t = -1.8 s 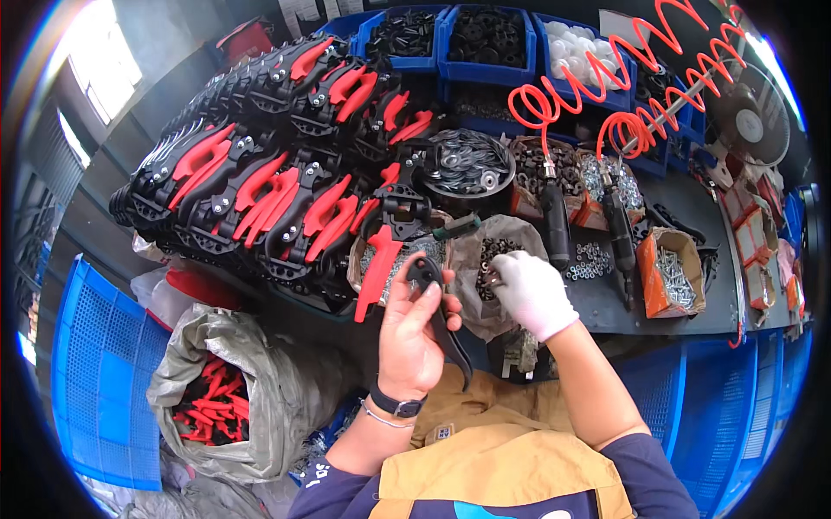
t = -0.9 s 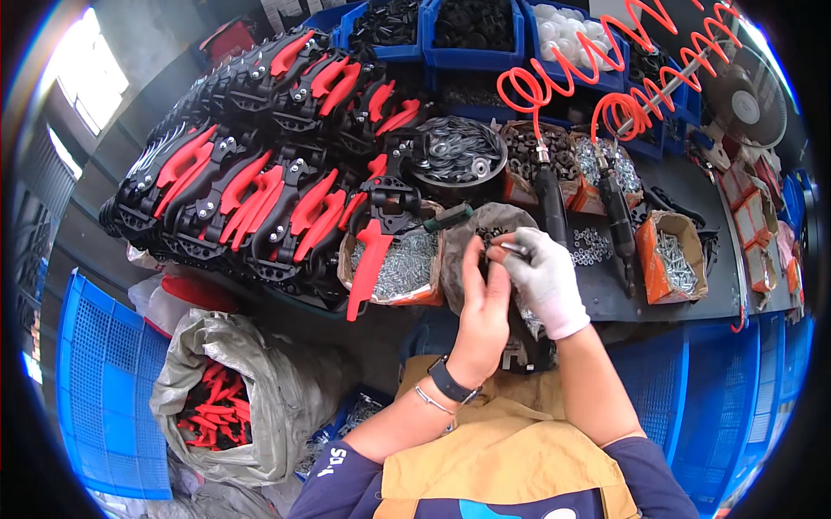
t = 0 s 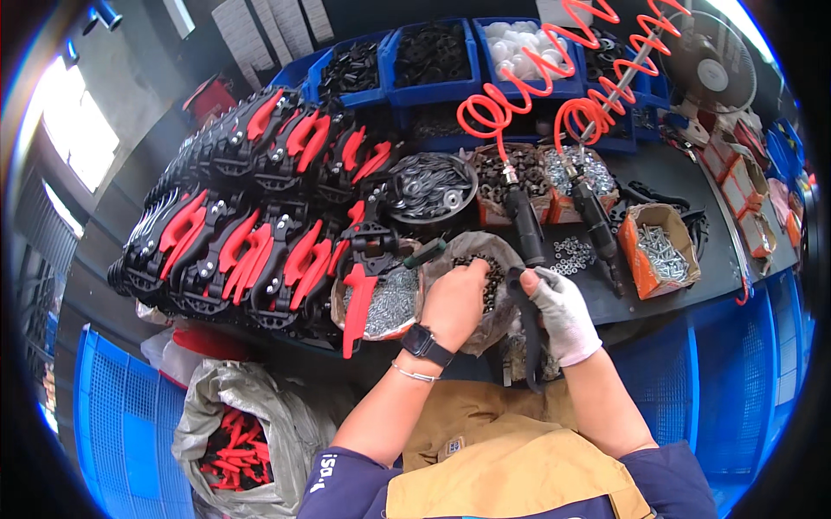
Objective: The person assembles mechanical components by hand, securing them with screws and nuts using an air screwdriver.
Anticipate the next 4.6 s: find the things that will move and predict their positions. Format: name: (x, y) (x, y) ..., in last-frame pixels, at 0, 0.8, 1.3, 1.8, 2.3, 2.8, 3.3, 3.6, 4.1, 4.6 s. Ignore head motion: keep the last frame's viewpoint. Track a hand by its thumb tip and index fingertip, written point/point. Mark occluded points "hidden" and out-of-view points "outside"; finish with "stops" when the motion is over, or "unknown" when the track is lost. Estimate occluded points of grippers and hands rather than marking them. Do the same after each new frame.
black lever handle: (530, 324) (525, 336) (534, 345) (563, 368) (570, 376) (588, 378) (607, 380) (597, 380) (586, 386) (550, 431)
black pump head with red handle: (365, 270) (365, 270) (370, 260) (512, 338) (549, 335) (570, 337) (588, 339) (575, 338) (563, 342) (542, 362)
small silver wrench: (548, 278) (535, 282) (538, 291) (568, 310) (585, 319) (600, 326) (612, 333) (613, 338) (614, 350) (615, 365)
left hand: (483, 282)/(482, 274) (509, 285)/(509, 269) (379, 279)/(355, 269) (528, 343)/(517, 318) (560, 345)/(545, 321) (584, 347)/(571, 324) (601, 347)/(589, 320) (585, 342)/(579, 323) (552, 330)/(563, 334) (517, 362)/(561, 348)
right hand: (525, 273)/(518, 276) (521, 281)/(511, 282) (526, 295)/(521, 293) (548, 322)/(539, 315) (668, 250)/(667, 253) (659, 245)/(662, 240) (592, 343)/(585, 322) (633, 294)/(629, 290) (663, 241)/(660, 235) (579, 367)/(587, 344)

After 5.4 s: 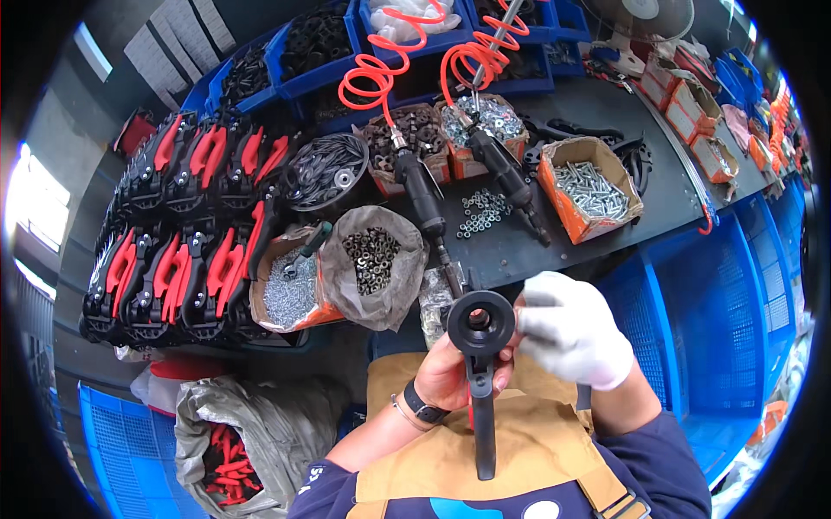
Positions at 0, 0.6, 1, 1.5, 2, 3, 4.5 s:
black lever handle: (483, 418) (421, 328) (425, 322) (416, 327) (429, 334) (494, 359) (484, 338)
black pump head with red handle: (479, 344) (382, 289) (382, 286) (356, 281) (382, 279) (476, 307) (438, 303)
black air screwdriver with metal rod: (500, 166) (500, 166) (500, 166) (490, 156) (479, 149) (661, 317) (534, 138)
left hand: (446, 340)/(501, 326) (380, 329)/(369, 303) (379, 312)/(417, 278) (348, 302)/(385, 273) (371, 302)/(407, 279) (497, 323)/(483, 298) (456, 317)/(454, 290)
right hand: (513, 344)/(496, 321) (426, 357)/(434, 297) (432, 358)/(440, 290) (481, 190)/(492, 165) (492, 179)/(495, 143) (619, 336)/(675, 207) (510, 158)/(519, 145)

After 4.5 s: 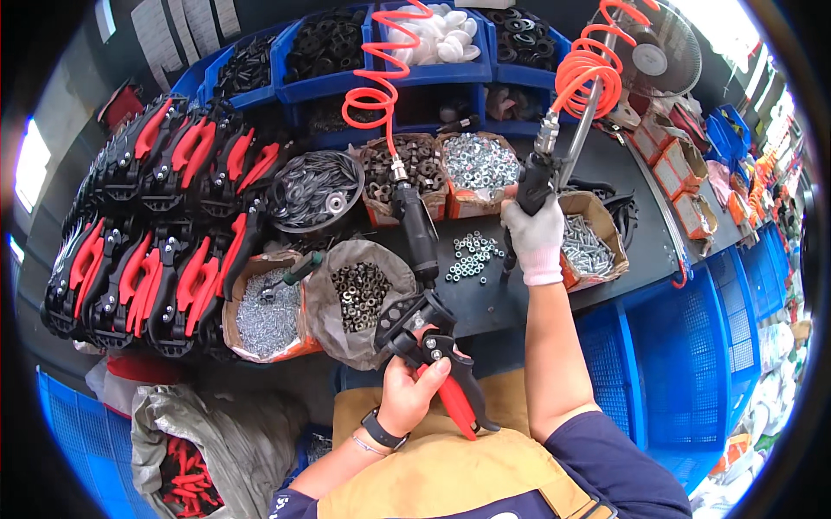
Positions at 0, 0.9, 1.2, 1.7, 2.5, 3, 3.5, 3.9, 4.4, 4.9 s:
black air screwdriver with metal rod: (534, 188) (500, 202) (501, 213) (497, 206) (504, 219) (504, 219) (504, 219) (504, 219) (504, 219) (493, 204)
left hand: (442, 361)/(439, 332) (422, 354)/(435, 327) (431, 361)/(438, 330) (433, 363)/(439, 330) (428, 367)/(434, 332) unknown
right hand: (507, 205)/(517, 193) (503, 256)/(506, 246) (504, 269)/(506, 260) (500, 259)/(502, 253) (542, 302)/(552, 295) (545, 299)/(547, 292) (503, 296)/(507, 290) (504, 299)/(506, 292) (496, 288)/(502, 286) (497, 227)/(504, 192)

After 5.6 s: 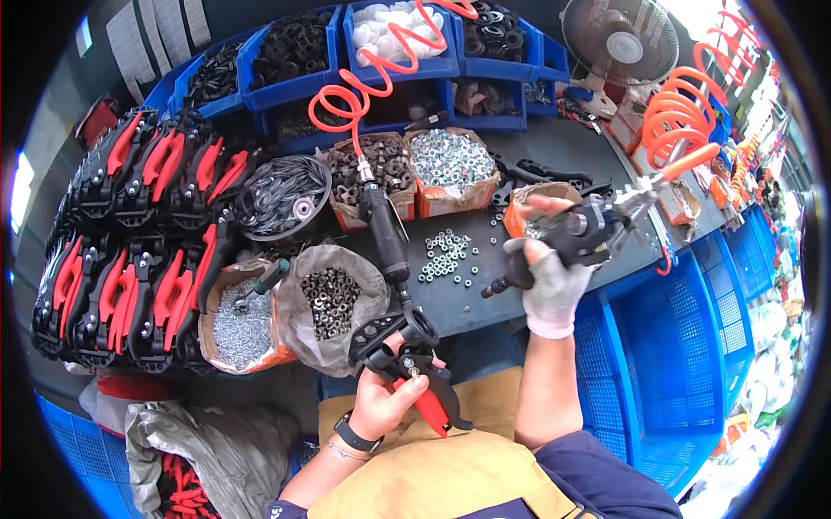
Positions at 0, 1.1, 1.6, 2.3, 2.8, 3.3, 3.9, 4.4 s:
black lever handle: (444, 393) (443, 388) (434, 381) (416, 401) (443, 419) (420, 408) (405, 413) (378, 437)
black pump head with red handle: (405, 359) (400, 350) (389, 346) (388, 358) (411, 363) (373, 367) (350, 343) (380, 364)
black air screwdriver with metal rod: (571, 236) (484, 182) (470, 207) stops
black air screwdriver: (384, 234) (384, 234) (384, 234) (585, 372) (548, 486) (419, 180) (385, 229) (385, 229)
left hand: (423, 379)/(419, 333) (415, 367)/(413, 332) (397, 352)/(398, 328) (404, 372)/(389, 348) (431, 380)/(420, 357) (379, 377)/(377, 347) (344, 368)/(375, 338) (346, 376)/(413, 380)
right hand: (531, 240)/(554, 198) (471, 204)/(490, 186) (416, 214)/(437, 183) (562, 369)/(602, 213) (453, 476)/(555, 398) (390, 204)/(413, 172) (373, 342)/(385, 335) (416, 391)/(407, 378)

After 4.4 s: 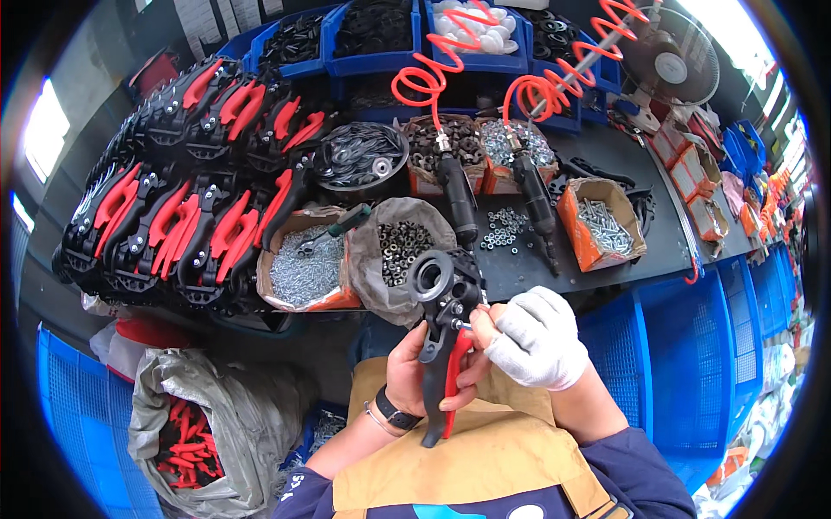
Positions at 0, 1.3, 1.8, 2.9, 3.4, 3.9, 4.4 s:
black lever handle: (435, 383) (427, 337) (427, 342) (437, 351) stops
black pump head with red handle: (449, 309) (387, 266) (394, 267) (409, 287) (416, 288) stops
black air screwdriver with metal rod: (535, 197) (535, 197) (535, 197) (518, 180) stops
small silver wrench: hidden (447, 320) (448, 324) (459, 343) stops
left hand: (412, 319)/(478, 326) (382, 302)/(417, 285) (388, 299)/(421, 282) (398, 316)/(439, 306) (404, 315)/(443, 308) stops
right hand: (481, 335)/(479, 318) (594, 237)/(562, 220) (583, 259)/(544, 238) (526, 210)/(532, 187) (522, 212)/(532, 181) stops

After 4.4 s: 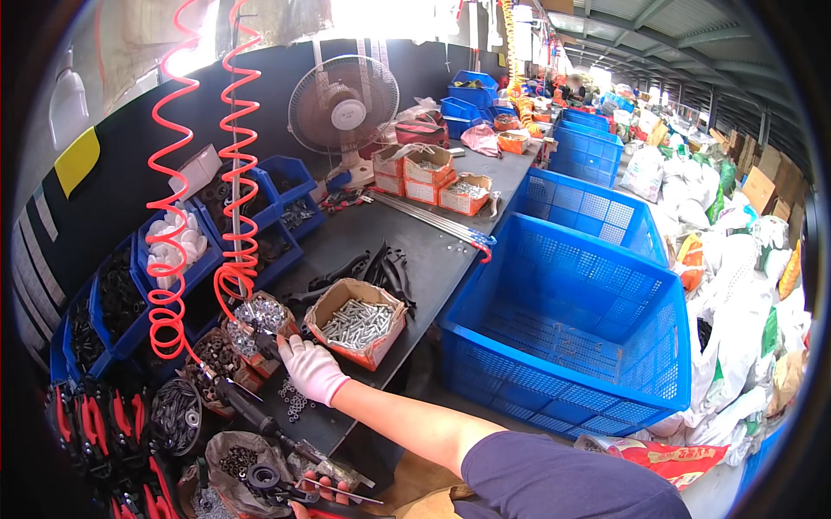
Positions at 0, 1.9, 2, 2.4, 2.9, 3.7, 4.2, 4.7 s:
black lever handle: (335, 510) (336, 507) (336, 507) (348, 508) (365, 489) (376, 488) (352, 484) (338, 504)
black pump head with red handle: (278, 485) (281, 483) (281, 483) (289, 480) (320, 464) (328, 462) (297, 480) (287, 487)
black air screwdriver with metal rod: (274, 348) (275, 344) (274, 344) (285, 343) (394, 399) (385, 429) (311, 342) (293, 354)
small silver wrench: (344, 492) (347, 490) (347, 490) (360, 497) hidden hidden (354, 499) hidden
left hand: (288, 506)/(308, 482) (292, 502)/(312, 479) (292, 502)/(312, 479) (288, 493)/(297, 470) (348, 470)/(320, 464) (355, 465)/(329, 453) (310, 488)/(304, 471) (305, 487)/(293, 476)
right hand: (298, 361)/(285, 334) (296, 359)/(286, 332) (296, 359)/(286, 332) (293, 363)/(293, 334) (355, 424)/(346, 330) (340, 460)/(328, 386) (293, 364)/(286, 339) (259, 394)/(252, 354)

